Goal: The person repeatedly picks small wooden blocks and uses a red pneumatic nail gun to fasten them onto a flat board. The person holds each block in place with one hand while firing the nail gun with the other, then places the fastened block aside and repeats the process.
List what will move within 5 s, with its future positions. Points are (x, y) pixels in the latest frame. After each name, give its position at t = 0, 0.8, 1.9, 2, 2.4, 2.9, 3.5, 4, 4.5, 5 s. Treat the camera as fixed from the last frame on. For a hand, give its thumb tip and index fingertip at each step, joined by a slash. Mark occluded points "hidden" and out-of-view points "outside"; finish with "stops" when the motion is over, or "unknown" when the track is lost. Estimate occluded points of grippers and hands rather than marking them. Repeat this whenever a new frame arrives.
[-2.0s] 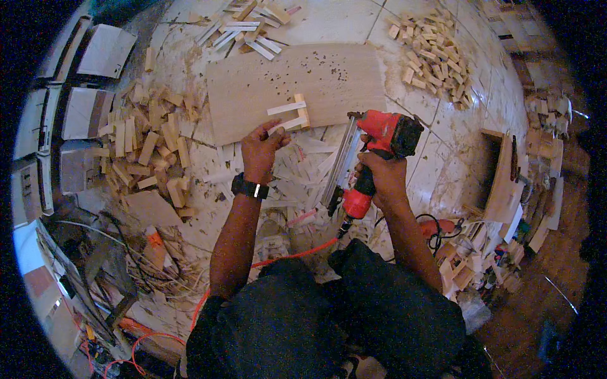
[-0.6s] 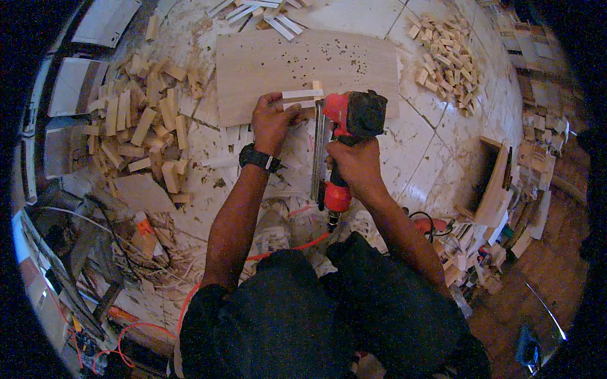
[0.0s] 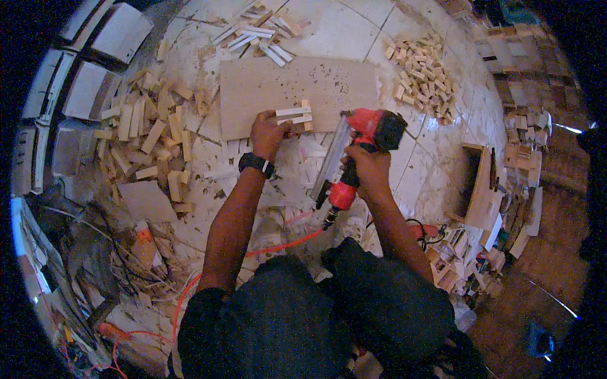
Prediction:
red pneumatic nail gun: (360, 147) (341, 139) (379, 149) (382, 153) (378, 151) (378, 156) stops
wooden block with white strip: (307, 115) (306, 111) (305, 104) (296, 77) hidden hidden hidden hidden hidden hidden
thin white strip: (295, 120) (294, 117) (293, 112) (283, 85) hidden hidden hidden hidden hidden hidden
left hand: (289, 123)/(275, 112) (288, 121)/(284, 117) (288, 113)/(286, 110) (280, 90)/(273, 82) (200, 109)/(187, 94) (189, 129)/(188, 112) (313, 109)/(298, 93) (300, 123)/(290, 120) (326, 163)/(318, 152) (316, 151)/(314, 145)
right hand: (347, 150)/(353, 141) (329, 152)/(333, 142) (369, 150)/(374, 141) (372, 153)/(377, 144) (369, 155)/(374, 145) (370, 157)/(376, 148) (369, 158)/(373, 148) (368, 159)/(372, 150) (371, 159)/(374, 149) (372, 158)/(375, 151)

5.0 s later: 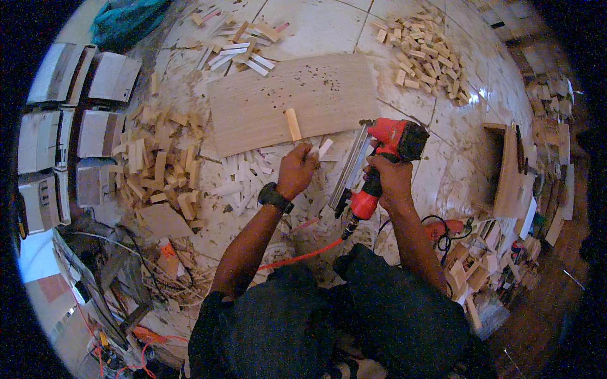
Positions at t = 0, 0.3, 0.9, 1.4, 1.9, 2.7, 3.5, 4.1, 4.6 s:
red pneumatic nail gun: (382, 154) (374, 152) (384, 146) (383, 140) (356, 142) (325, 142) (316, 143) (360, 151) (352, 153)
thin white strip: (323, 149) (293, 128) (321, 115) (324, 112) (288, 122) (287, 122) (285, 126) (280, 122) (280, 122)
thin white strip: (312, 152) (280, 129) hidden hidden (283, 120) (276, 120) (279, 118) (257, 131) (285, 138)
left hand: (315, 156)/(314, 150) (283, 133)/(281, 128) (320, 118)/(314, 109) (324, 115)/(319, 106) (289, 126)/(287, 117) (283, 125)/(279, 117) (286, 123)/(281, 115) (253, 128)/(251, 122) (282, 139)/(270, 131)
right hand: (370, 158)/(374, 149) (359, 157)/(363, 143) (378, 148)/(384, 151) (377, 140)/(379, 137) (346, 150)/(350, 137) (313, 157)/(318, 143) (308, 154)/(307, 145) (345, 156)/(351, 142) (339, 163)/(344, 148)

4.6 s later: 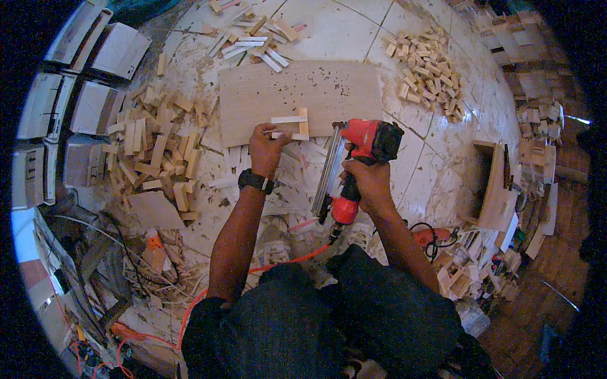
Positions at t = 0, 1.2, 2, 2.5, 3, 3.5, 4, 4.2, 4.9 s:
red pneumatic nail gun: (358, 156) (330, 150) (344, 151) (378, 164) stops
small wooden block: (303, 123) (303, 123) (301, 126) (288, 62) hidden hidden hidden hidden hidden
thin white strip: (289, 119) (289, 119) (293, 117) (266, 60) hidden hidden hidden hidden hidden
thin white strip: (289, 136) (295, 128) (297, 124) (269, 69) hidden hidden hidden hidden hidden
small wooden block: hidden hidden hidden hidden hidden (205, 144) (306, 121) (323, 116) (297, 114)
left hand: (287, 137)/(275, 128) (293, 123)/(275, 119) (293, 123)/(276, 115) (269, 76)/(261, 70) (184, 142)/(176, 139) (205, 156)/(198, 148) (295, 120)/(288, 116) (300, 120)/(291, 115) (288, 117)/(301, 112)
right hand: (345, 164)/(350, 150) (317, 162)/(322, 152) (329, 155)/(334, 147) (368, 164)/(374, 156) (366, 162)/(371, 152) (368, 162)/(374, 152) (367, 163)/(372, 152) (366, 165)/(371, 155) (363, 164)/(367, 154)

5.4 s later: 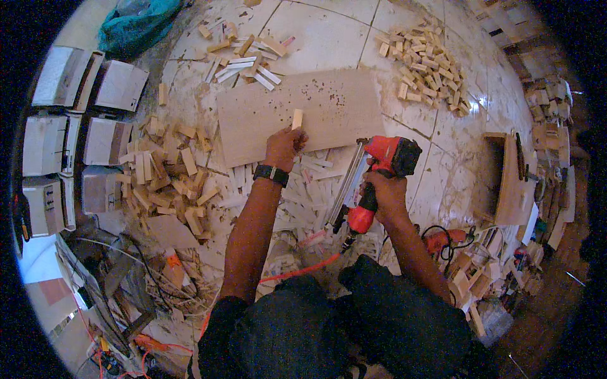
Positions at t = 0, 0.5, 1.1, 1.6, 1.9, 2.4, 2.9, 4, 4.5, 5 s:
red pneumatic nail gun: (377, 171) (378, 171) (380, 172) (333, 154) (315, 148) (310, 145) (307, 143) (307, 146) (349, 148) (364, 160)
small wooden block: (297, 121) (282, 131) stops
thin white strip: hidden (319, 162) (331, 170) (276, 132) (274, 132) (273, 133) (272, 133) (269, 134) stops
left hand: (302, 132)/(302, 134) (294, 144)/(271, 128) (327, 173)/(322, 169) (272, 132)/(271, 135) (275, 131)/(273, 134) (278, 132)/(276, 133) (280, 132)/(277, 133) (280, 132)/(276, 133) (277, 131)/(272, 127) (276, 175)/(277, 160)
right hand: (366, 175)/(371, 163) (365, 175)/(369, 165) (368, 176)/(372, 165) (320, 168)/(326, 157) (303, 165)/(308, 153) (300, 160)/(301, 150) (297, 160)/(299, 149) (297, 158)/(298, 144) (338, 154)/(344, 144) (353, 163)/(360, 157)

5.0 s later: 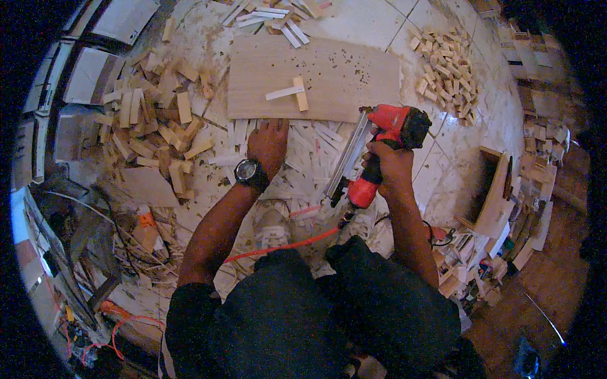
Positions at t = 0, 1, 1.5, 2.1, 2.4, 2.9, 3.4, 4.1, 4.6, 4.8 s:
red pneumatic nail gun: (381, 142) (372, 139) (351, 128) (335, 120) (334, 120) (331, 120) (324, 119) (387, 146) (383, 145) (389, 146)
small wooden block: (301, 94) (301, 94) (301, 94) (301, 94) (301, 94) (301, 94) (301, 94) (290, 5) hidden hidden
thin white strip: (284, 93) (284, 93) (284, 93) (284, 93) (284, 93) (284, 93) (284, 93) (267, 8) hidden hidden
thin white strip: hidden (290, 116) (288, 98) (291, 100) (290, 101) (288, 100) (288, 99) (271, 15) hidden hidden
small wooden block with dark knot: hidden hidden hidden hidden hidden hidden hidden hidden (224, 80) (284, 89)
left hand: (278, 138)/(282, 123) (284, 120)/(280, 116) (287, 100)/(288, 101) (290, 101)/(291, 106) (291, 100)/(292, 106) (290, 100)/(290, 105) (290, 98)/(288, 108) (255, 37)/(252, 35) (227, 93)/(229, 92) (286, 101)/(286, 100)
right hand: (370, 143)/(376, 138) (360, 143)/(364, 138) (333, 142)/(339, 128) (321, 133)/(325, 121) (318, 132)/(323, 117) (317, 131)/(321, 117) (312, 126)/(316, 119) (376, 147)/(380, 134) stops

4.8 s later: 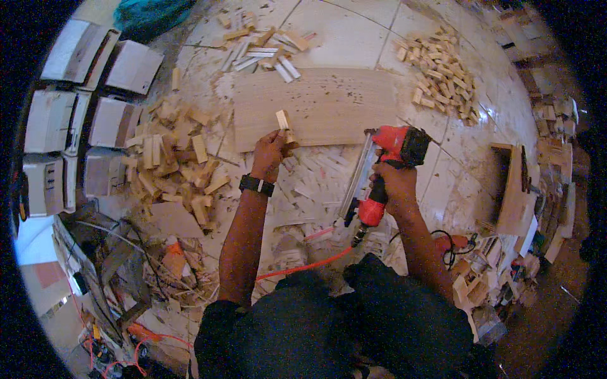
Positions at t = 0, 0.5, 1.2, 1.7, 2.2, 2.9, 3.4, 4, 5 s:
red pneumatic nail gun: (388, 162) (391, 166) (390, 165) (392, 164) (385, 162) (353, 148) (336, 143) (334, 138) (402, 172)
small wooden block with dark knot: (284, 124) (305, 115) (311, 125) stops
thin white strip: hidden hidden hidden hidden (315, 127) (310, 124) (313, 125) (314, 123) (295, 127)
left hand: (289, 134)/(289, 133) (309, 135)/(309, 127) (306, 132)/(299, 129) (331, 166)/(333, 158) (312, 133)/(308, 129) (307, 124)/(303, 124) (307, 124)/(306, 122) (308, 121)/(306, 118) (336, 164)/(334, 156)
right hand: (375, 166)/(380, 156) (379, 171)/(384, 161) (376, 171)/(383, 161) (379, 170)/(384, 159) (372, 169)/(376, 157) (338, 162)/(344, 146) (326, 153)/(329, 142) (324, 150)/(325, 143) (390, 174)/(394, 163)

